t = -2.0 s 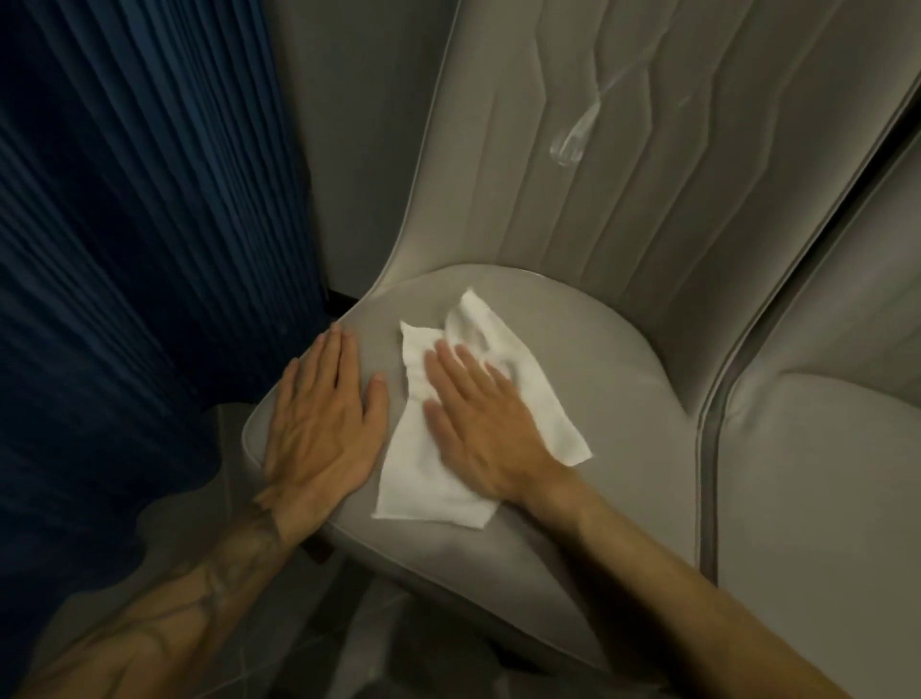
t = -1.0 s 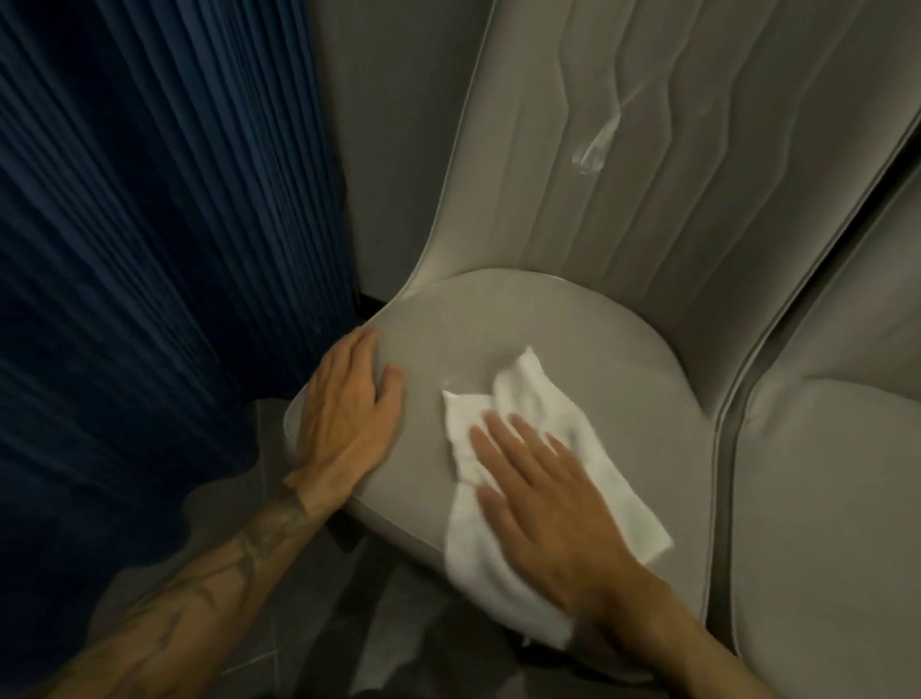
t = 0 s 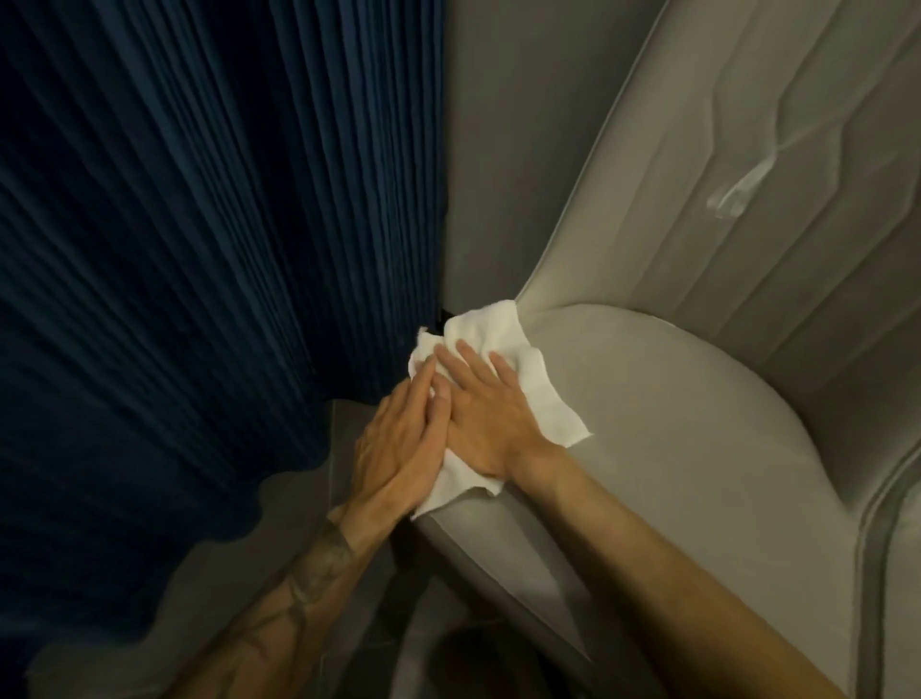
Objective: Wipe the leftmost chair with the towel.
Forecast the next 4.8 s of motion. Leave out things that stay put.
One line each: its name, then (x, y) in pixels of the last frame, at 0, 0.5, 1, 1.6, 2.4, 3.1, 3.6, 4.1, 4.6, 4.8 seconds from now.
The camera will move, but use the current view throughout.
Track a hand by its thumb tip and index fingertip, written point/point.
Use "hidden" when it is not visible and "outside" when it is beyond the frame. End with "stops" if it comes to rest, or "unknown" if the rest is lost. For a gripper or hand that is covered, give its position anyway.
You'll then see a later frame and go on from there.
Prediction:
white towel: (489, 404) (536, 379) (649, 379) (715, 391) (723, 410) (751, 438) (699, 394) (660, 396) (682, 412) (748, 455)
left hand: (439, 392)/(431, 350) (445, 393)/(437, 351) (464, 390)/(443, 353) (537, 341)/(523, 307) (537, 350)/(530, 308) (538, 348)/(529, 306) (542, 348)/(537, 305) (547, 351)/(545, 317) (553, 347)/(550, 310) (559, 343)/(556, 303)
right hand: (425, 403)/(421, 356) (485, 368)/(493, 330) (613, 356)/(617, 325) (685, 347)/(684, 323) (689, 361)/(727, 349) (713, 388)/(747, 374) (672, 360)/(699, 343) (628, 364)/(660, 342) (651, 384)/(678, 356) (743, 400)/(778, 396)

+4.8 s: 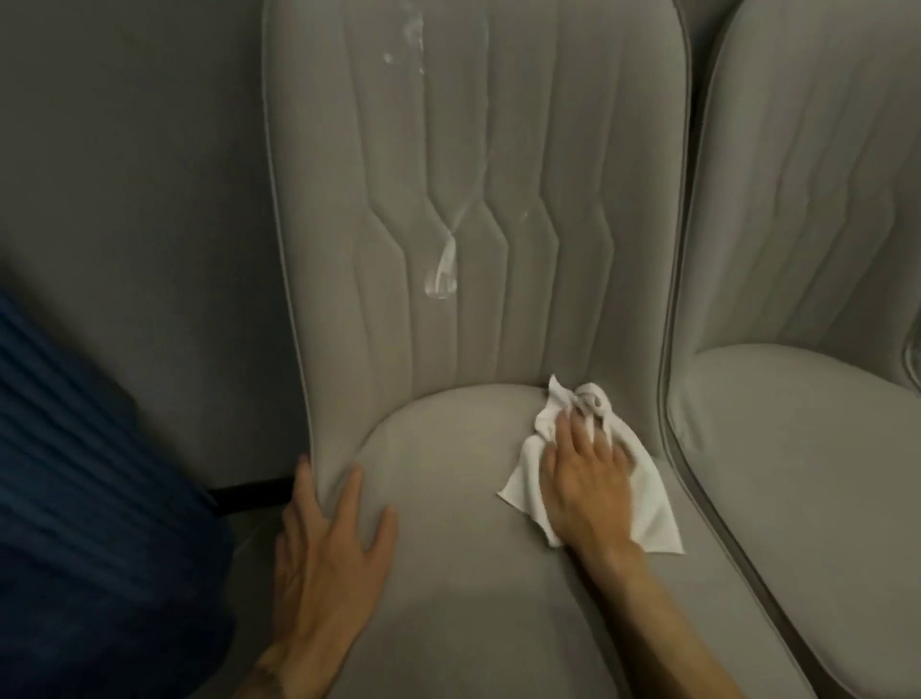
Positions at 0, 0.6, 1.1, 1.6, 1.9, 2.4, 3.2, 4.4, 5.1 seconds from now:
white towel: (591, 476) (516, 439) (555, 280) (598, 137) (603, 136) (641, 111) hidden outside (510, 247)
left hand: (395, 506)/(358, 459) (369, 390)/(349, 330) (353, 109)/(313, 24) (352, 99)/(311, 14) (347, 101)/(306, 15) (344, 100)/(307, 17) (343, 98)/(303, 14) (346, 106)/(307, 20) (348, 107)/(310, 22)
right hand: (563, 440)/(570, 406) (485, 405)/(489, 373) (519, 284)/(555, 240) (555, 153)/(597, 88) (561, 139)/(595, 62) (595, 111)/(635, 36) unknown

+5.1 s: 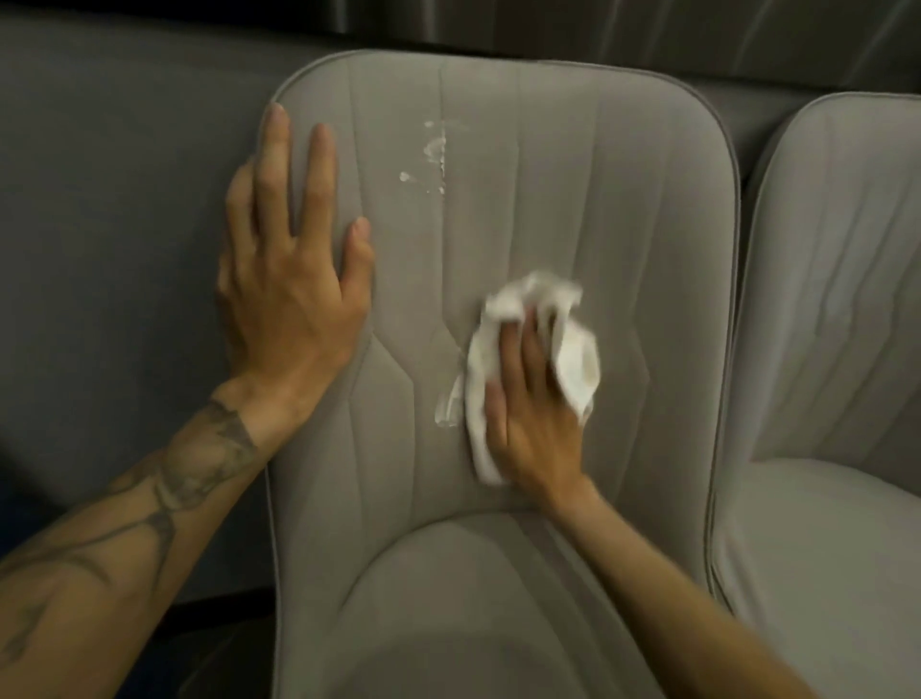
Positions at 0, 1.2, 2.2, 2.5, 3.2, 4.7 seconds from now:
white towel: (531, 369) (485, 441) (483, 291) (448, 187) (463, 136) (362, 445)
left hand: (350, 225)/(312, 135) (351, 222)/(311, 134) (340, 218)/(311, 137) (333, 217)/(314, 137) (312, 216)/(297, 129) (342, 583)/(262, 505)
right hand: (499, 376)/(521, 319) (457, 443)/(469, 392) (449, 292)/(465, 221) (397, 209)/(413, 132) (403, 136)/(428, 54) (330, 465)/(328, 397)

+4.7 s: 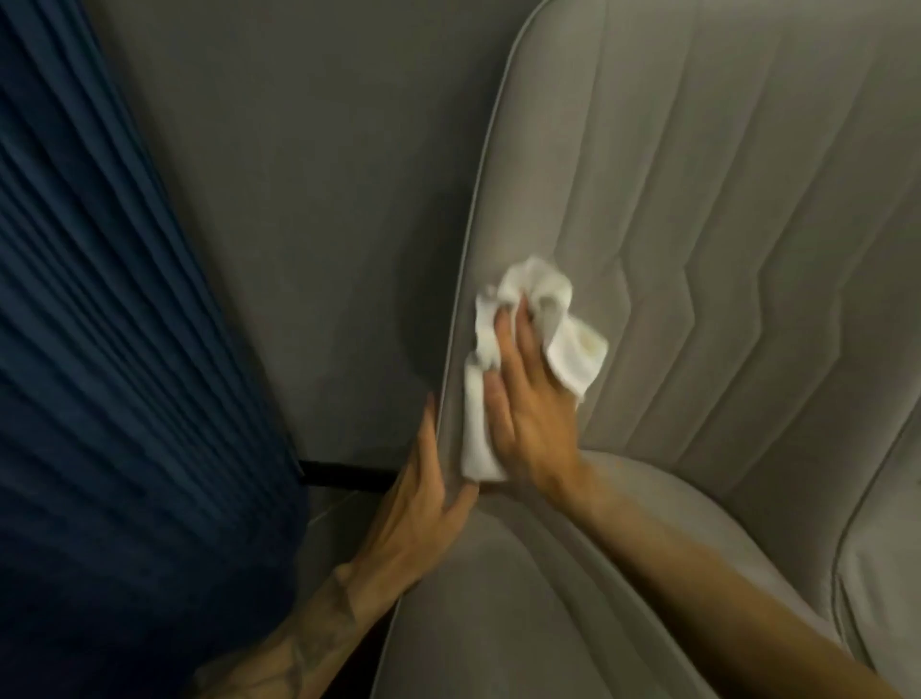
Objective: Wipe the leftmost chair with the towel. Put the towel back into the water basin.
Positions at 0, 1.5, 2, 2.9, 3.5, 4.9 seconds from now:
white towel: (527, 357) (675, 627) outside hidden hidden hidden
left hand: (482, 468)/(430, 389) (455, 594)/(435, 528) (488, 651)/(472, 624) unknown
right hand: (495, 368)/(506, 309) (631, 648)/(630, 579) outside unknown

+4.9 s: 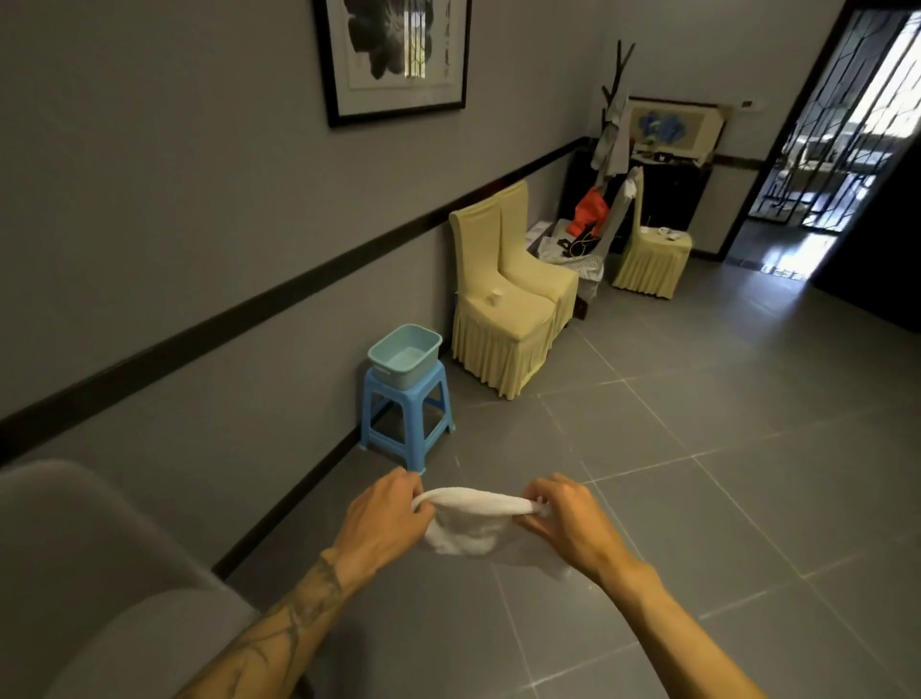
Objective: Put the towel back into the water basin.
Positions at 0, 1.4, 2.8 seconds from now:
white towel: (484, 525) (441, 273) (393, 368)
left hand: (428, 499)/(418, 507) (410, 277)/(402, 275) (383, 353)/(369, 351)
right hand: (513, 516)/(523, 511) (440, 266)/(430, 267) (397, 364)/(388, 363)

